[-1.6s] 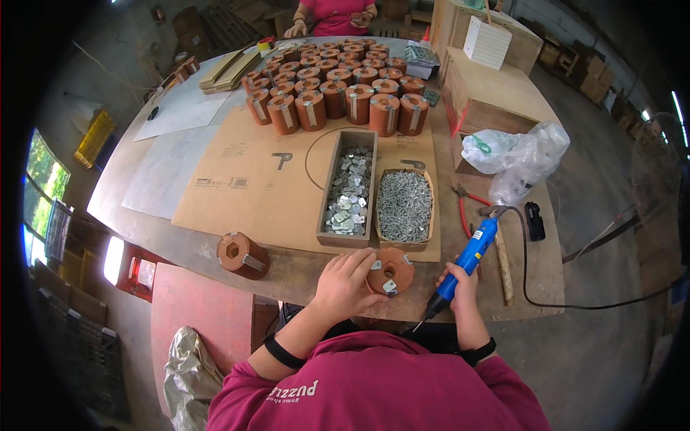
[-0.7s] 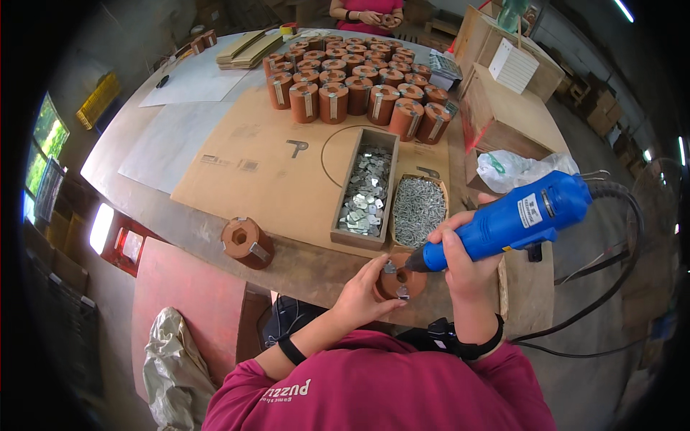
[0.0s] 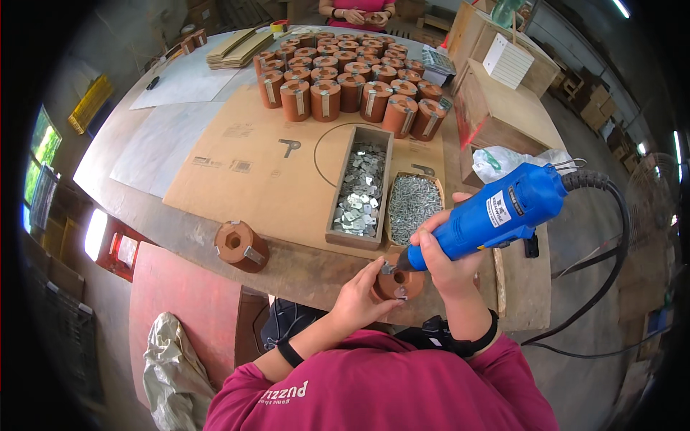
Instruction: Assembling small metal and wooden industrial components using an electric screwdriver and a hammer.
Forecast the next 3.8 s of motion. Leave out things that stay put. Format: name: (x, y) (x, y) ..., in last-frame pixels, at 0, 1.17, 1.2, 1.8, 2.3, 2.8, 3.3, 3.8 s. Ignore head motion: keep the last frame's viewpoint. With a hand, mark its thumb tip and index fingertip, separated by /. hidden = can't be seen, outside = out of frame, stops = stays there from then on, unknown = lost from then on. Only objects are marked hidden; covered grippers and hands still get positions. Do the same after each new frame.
blue electric screwdriver: (485, 218) (543, 232) (540, 237) (478, 266) (476, 266) (470, 261) (459, 228) (462, 235)
left hand: (398, 303)/(382, 257) (394, 297)/(380, 259) (392, 294)/(379, 260) (381, 273)/(374, 269) (379, 265)/(371, 264) (400, 290)/(398, 249) (392, 288)/(385, 254) (386, 313)/(397, 283)
right hand: (424, 230)/(459, 196) (491, 238)/(516, 210) (495, 240)/(517, 214) (454, 269)/(461, 260) (451, 271)/(457, 265) (445, 268)/(455, 261) (435, 244)/(461, 222) (460, 301)/(468, 283)

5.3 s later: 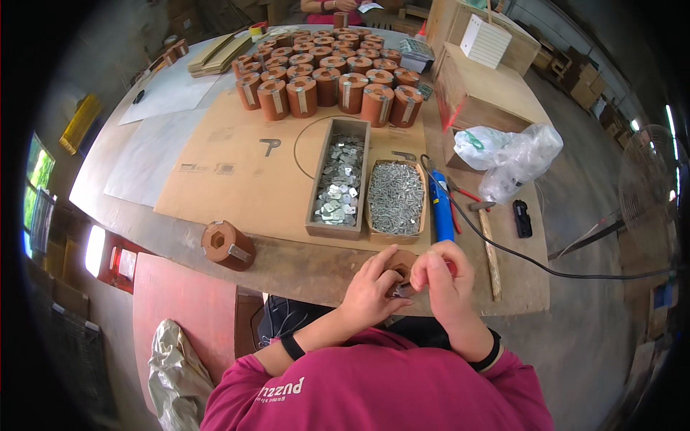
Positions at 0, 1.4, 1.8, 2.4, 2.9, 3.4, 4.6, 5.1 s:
blue electric screwdriver: (442, 213) (442, 213) (442, 213) (442, 213) (442, 213) (442, 213) (456, 233) (450, 238)
brown wooden cylinder with metal tabs: (401, 276) (396, 277) (389, 270) (379, 272) (378, 270) (354, 267) (382, 273) (382, 273)
thin red-handled hand tool: (418, 278) (473, 277) (480, 282) (469, 285) (477, 277) (466, 269) (474, 246) (474, 246)
left hand: (406, 302)/(399, 278) (391, 305)/(394, 279) (382, 295)/(386, 271) (381, 297)/(378, 282) (391, 300)/(381, 276) (350, 297)/(349, 269) (354, 198)/(344, 184) (342, 197)/(338, 187)
right hand: (430, 257)/(424, 268) (500, 258)/(488, 270) (515, 265)/(499, 275) (505, 262)/(491, 272) (498, 258)/(491, 264) (454, 287)/(453, 281) (447, 269)/(452, 234) (444, 252)/(443, 245)

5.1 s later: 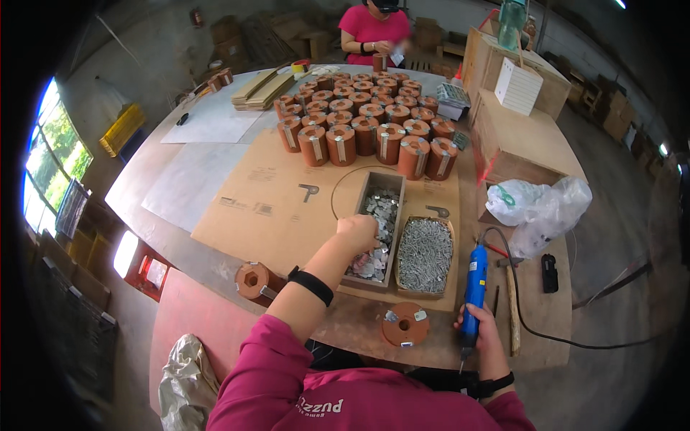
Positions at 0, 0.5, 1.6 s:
left hand: (374, 249)/(372, 238) (373, 247)/(370, 238) (403, 341)/(409, 334)

